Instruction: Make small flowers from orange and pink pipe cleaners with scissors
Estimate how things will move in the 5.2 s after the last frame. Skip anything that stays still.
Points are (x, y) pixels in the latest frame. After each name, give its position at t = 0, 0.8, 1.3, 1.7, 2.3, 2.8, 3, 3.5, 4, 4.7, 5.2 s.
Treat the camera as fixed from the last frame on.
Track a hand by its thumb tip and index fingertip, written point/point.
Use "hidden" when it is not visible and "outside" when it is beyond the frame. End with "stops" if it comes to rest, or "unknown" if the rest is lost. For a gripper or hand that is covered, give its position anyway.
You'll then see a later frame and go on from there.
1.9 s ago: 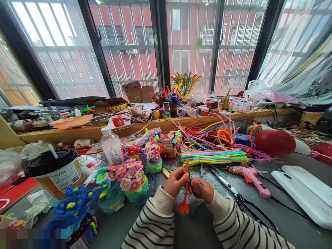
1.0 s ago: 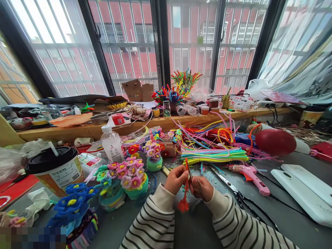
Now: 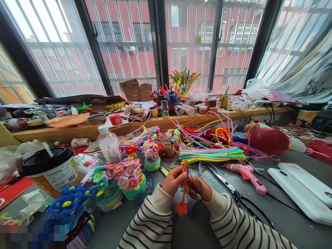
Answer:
right hand: (196, 178)/(187, 193) (187, 178)/(189, 190) (189, 176)/(189, 189) (192, 175)/(191, 189) (194, 169)/(192, 188) (193, 172)/(188, 190) (192, 173)/(187, 190) (192, 172)/(189, 190) (191, 171)/(186, 191) (191, 172)/(188, 192) (192, 172)/(190, 190)

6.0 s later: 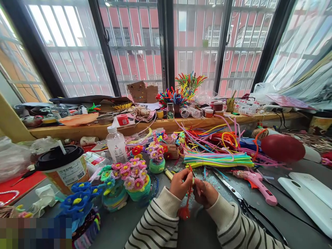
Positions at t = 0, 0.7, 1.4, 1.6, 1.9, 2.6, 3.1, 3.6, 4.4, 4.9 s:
orange pipe cleaner flower: (185, 210) (189, 212) (188, 210) (188, 209) (188, 211) (190, 211) (190, 209) (189, 208) (184, 184) (182, 155)
small metal scissors: (195, 179) (193, 181) (195, 179) (196, 179) (196, 180) (198, 180) (201, 175) (197, 179) (203, 172) (203, 173)
left hand: (191, 173)/(190, 182) (191, 171)/(190, 180) (194, 174)/(193, 181) (194, 174)/(193, 183) (194, 174)/(194, 183) (195, 176)/(195, 185) (194, 174)/(195, 183) (194, 174)/(194, 183) (180, 165)/(183, 164) (178, 166)/(183, 167)
right hand: (196, 179)/(200, 195) (200, 178)/(192, 196) (199, 182)/(196, 193) (198, 183)/(197, 192) (203, 181)/(196, 193) (204, 181)/(198, 192) (205, 174)/(197, 187) (203, 180)/(196, 192) (195, 177)/(195, 184) (202, 173)/(196, 184)

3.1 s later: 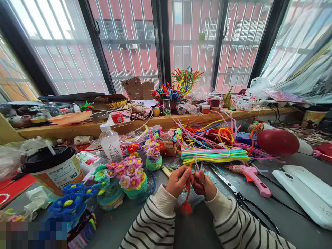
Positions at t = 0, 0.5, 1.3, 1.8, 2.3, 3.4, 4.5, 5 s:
orange pipe cleaner flower: (186, 205) (185, 204) (180, 181) (178, 152) (166, 147) (190, 147) (192, 147) (185, 147)
small metal scissors: (198, 172) (194, 175) (199, 168) (199, 169) (195, 170) (192, 174) (193, 178) (192, 178)
left hand: (190, 170)/(191, 179) (190, 171)/(190, 179) (176, 162)/(180, 161) (175, 163)/(179, 164) (181, 164)/(178, 161) (185, 166)/(182, 158) (189, 171)/(184, 161) (188, 169)/(183, 164)
right hand: (201, 171)/(193, 183) (199, 177)/(192, 188) (191, 173)/(192, 180) (198, 169)/(193, 180) (191, 175)/(195, 184) (192, 181)/(188, 188) (193, 184)/(194, 194) (188, 182)/(195, 190)

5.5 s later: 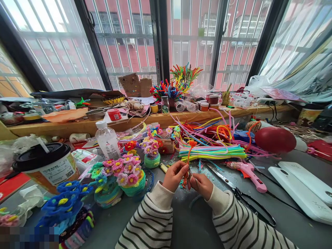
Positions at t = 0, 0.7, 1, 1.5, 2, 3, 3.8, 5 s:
orange pipe cleaner flower: (191, 145) (193, 145) (183, 144) (186, 143) (193, 144) stops

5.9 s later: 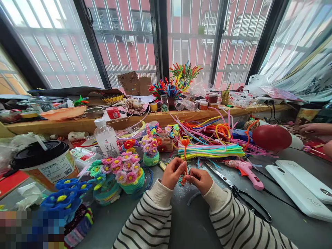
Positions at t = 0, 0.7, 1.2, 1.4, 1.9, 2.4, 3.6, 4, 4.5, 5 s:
orange pipe cleaner flower: (185, 145) (175, 156) (180, 162) (177, 159) (167, 153) (170, 153) (171, 153) (173, 154) (171, 154) (169, 153)
small metal scissors: (188, 172) (186, 177) (187, 176) (185, 176) (188, 171) (191, 171) (185, 178) (185, 185) stops
left hand: (186, 163)/(185, 167) (177, 160)/(177, 157) (181, 165)/(180, 164) (179, 163)/(178, 161) (170, 155)/(170, 159) (173, 156)/(173, 157) (172, 157)/(172, 157) (174, 158)/(172, 159) (174, 158)/(171, 161) (172, 157)/(169, 159)
right hand: (184, 176)/(193, 183) (180, 186)/(190, 184) (182, 183)/(189, 181) (182, 184)/(189, 183) (184, 178)/(186, 183) (184, 179)/(185, 180) (187, 187)/(188, 198) (185, 192)/(186, 202) (180, 191)/(187, 199) (179, 189)/(187, 199)

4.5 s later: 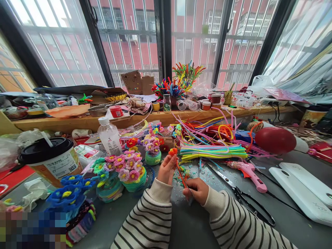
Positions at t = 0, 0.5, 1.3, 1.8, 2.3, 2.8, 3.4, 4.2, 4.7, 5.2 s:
orange pipe cleaner flower: (174, 154) (171, 153) (176, 155) (174, 154) (173, 154) (175, 154) (175, 154) (188, 146) (186, 147) (185, 147)
small metal scissors: (187, 185) (186, 185) (184, 193) (185, 192) (187, 190) (185, 189) (187, 187) (191, 179) (190, 180) (188, 179)
left hand: (176, 158)/(173, 160) (174, 157)/(171, 159) (179, 159)/(175, 163) (177, 158)/(175, 161) (175, 158)/(174, 158) (175, 158)/(176, 159) (177, 158)/(176, 161) (185, 161)/(184, 164) (189, 164)/(187, 168) (188, 164)/(186, 168)
right hand: (182, 191)/(188, 199) (181, 189)/(189, 199) (186, 199)/(181, 205) (186, 195)/(184, 206) (187, 194)/(189, 205) (193, 193)/(186, 205) (185, 192)/(188, 198) (186, 178)/(186, 187) (185, 179)/(185, 188) (187, 180)/(184, 188)

